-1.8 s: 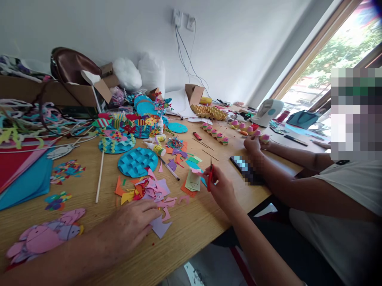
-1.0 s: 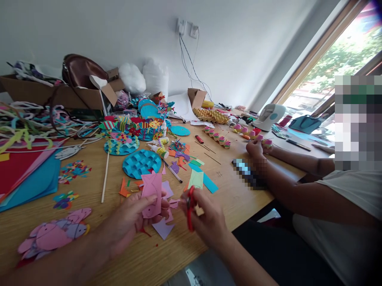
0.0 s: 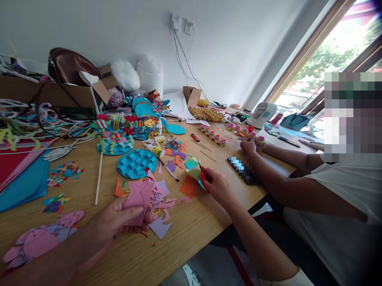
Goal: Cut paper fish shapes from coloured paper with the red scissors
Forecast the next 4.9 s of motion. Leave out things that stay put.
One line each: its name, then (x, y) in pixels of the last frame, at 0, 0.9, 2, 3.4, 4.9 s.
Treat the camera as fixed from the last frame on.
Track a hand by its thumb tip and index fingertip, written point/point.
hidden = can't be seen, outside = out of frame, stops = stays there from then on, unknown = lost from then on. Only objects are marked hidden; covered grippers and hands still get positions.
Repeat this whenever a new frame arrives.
red-handled scissors: (203, 176) (204, 182) (177, 156) (175, 150) (150, 156)
pink paper with fish outline: (138, 202) (120, 176) (149, 223) (113, 174) (129, 166)
light green paper with fish outline: (196, 172) (188, 189) stops
dark purple paper fish: (171, 166) (171, 166) (171, 166) (155, 164) (68, 250)
left hand: (148, 208)/(149, 209) (130, 184)/(131, 185) (143, 231)/(152, 212) (105, 178)/(112, 176) (102, 166)/(110, 166)
right hand: (201, 177)/(200, 181) (189, 180)/(194, 184) (173, 159)/(174, 156) (163, 158)/(167, 153) (132, 162)/(145, 161)

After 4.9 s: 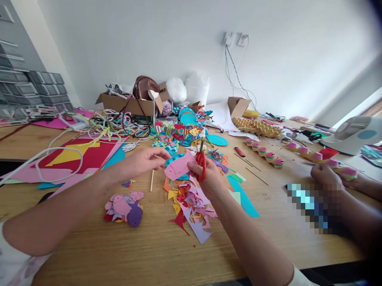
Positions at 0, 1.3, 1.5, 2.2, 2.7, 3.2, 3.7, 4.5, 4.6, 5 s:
red-handled scissors: (201, 161) (211, 164) (213, 166) (217, 170) (226, 174) (214, 206) (213, 208) (214, 208) (214, 209) (216, 211)
pink paper with fish outline: (180, 166) (190, 170) (190, 174) (194, 158) (193, 162) (187, 155) (188, 158) (189, 159) (189, 160) (191, 162)
left hand: (165, 162)/(168, 163) (142, 141)/(144, 144) (184, 159)/(185, 166) (204, 168)/(200, 164) (206, 179)/(201, 184) (208, 166)/(205, 173) (206, 169)/(206, 177) (208, 172)/(207, 180) (207, 172)/(207, 181) (210, 175)/(210, 183)
right hand: (187, 163)/(195, 165) (197, 166)/(203, 166) (197, 168)/(204, 166) (200, 172)/(207, 168) (208, 172)/(214, 169) (203, 193)/(198, 208) (203, 190)/(197, 206) (206, 193)/(199, 209) (206, 194)/(199, 210) (208, 196)/(202, 213)

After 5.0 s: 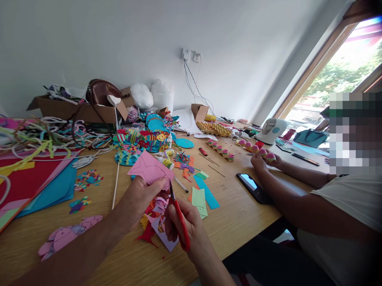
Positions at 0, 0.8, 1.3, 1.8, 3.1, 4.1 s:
pink paper with fish outline: (151, 170) (153, 171) (157, 175) (158, 176) (161, 180) (161, 183)
left hand: (169, 180)/(170, 189) (172, 183)/(172, 193) (176, 188)/(175, 196) (174, 190)/(173, 197) (173, 187)/(171, 193) (174, 189)/(170, 200)
right hand: (169, 202)/(166, 220) (170, 206)/(169, 225) (172, 205)/(172, 228) (171, 208)/(172, 230) stops

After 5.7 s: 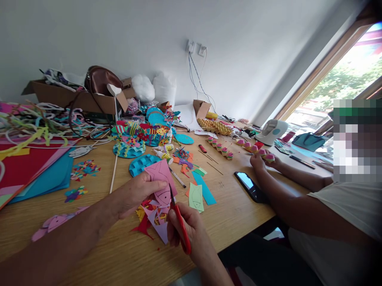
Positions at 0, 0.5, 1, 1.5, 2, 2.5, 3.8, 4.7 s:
pink paper with fish outline: (161, 182) (161, 184) (163, 185) (163, 186) (163, 190) hidden (162, 194) (162, 197)
right hand: (168, 205)/(170, 227) (168, 205)/(170, 227) (170, 205)/(169, 225) (170, 206)/(169, 227) (169, 208)/(171, 227) (168, 209)/(170, 227) stops

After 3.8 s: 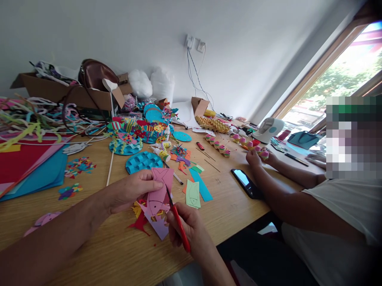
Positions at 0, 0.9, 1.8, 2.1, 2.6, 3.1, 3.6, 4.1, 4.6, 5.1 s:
red-handled scissors: (176, 216) (177, 217) (176, 216) (177, 216) (176, 215) (176, 217) (177, 223) (178, 229) stops
pink paper with fish outline: (159, 191) (158, 194) (158, 195) (159, 195) (159, 195) (160, 198) (165, 194) (174, 194) stops
left hand: (171, 188)/(168, 191) (170, 188)/(169, 190) (171, 188)/(170, 190) (170, 187)/(170, 189) (170, 187)/(170, 189) (170, 181)/(161, 183) (171, 178)/(163, 178) (173, 183)/(166, 185) (174, 183)/(163, 188) (173, 184)/(163, 188)
right hand: (164, 209)/(168, 227) (165, 208)/(172, 228) (164, 209)/(171, 227) (165, 208)/(169, 225) (165, 207)/(169, 224) (163, 208)/(168, 225) (165, 203)/(159, 224) (168, 198)/(155, 222) (168, 201)/(155, 220) (167, 204)/(156, 219)

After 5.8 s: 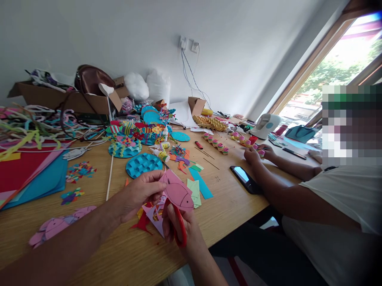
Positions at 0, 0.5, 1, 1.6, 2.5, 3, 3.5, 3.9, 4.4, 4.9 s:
red-handled scissors: (179, 222) (179, 228) (179, 231) (181, 232) (181, 235) (194, 194) (170, 184) (191, 169) (177, 174) (177, 195)
pink paper with fish outline: (177, 191) (176, 198) (177, 201) (178, 205) (174, 212) (150, 199) (147, 219) (156, 169) (142, 167) (137, 164)
left hand: (172, 185)/(163, 189) (174, 183)/(165, 190) (174, 185)/(168, 191) (175, 187)/(164, 194) (175, 194)/(165, 199) (160, 177)/(152, 180) (164, 200)/(160, 188) (170, 179)/(165, 174) (162, 167)/(152, 178) (159, 168)/(155, 175)
right hand: (168, 202)/(157, 218) (162, 203)/(160, 225) (162, 205)/(160, 219) (168, 203)/(160, 220) (169, 205)/(158, 216) (180, 190)/(183, 195) (158, 193)/(164, 189) (177, 165)/(181, 166) (161, 173)/(167, 173) (167, 179)/(161, 198)

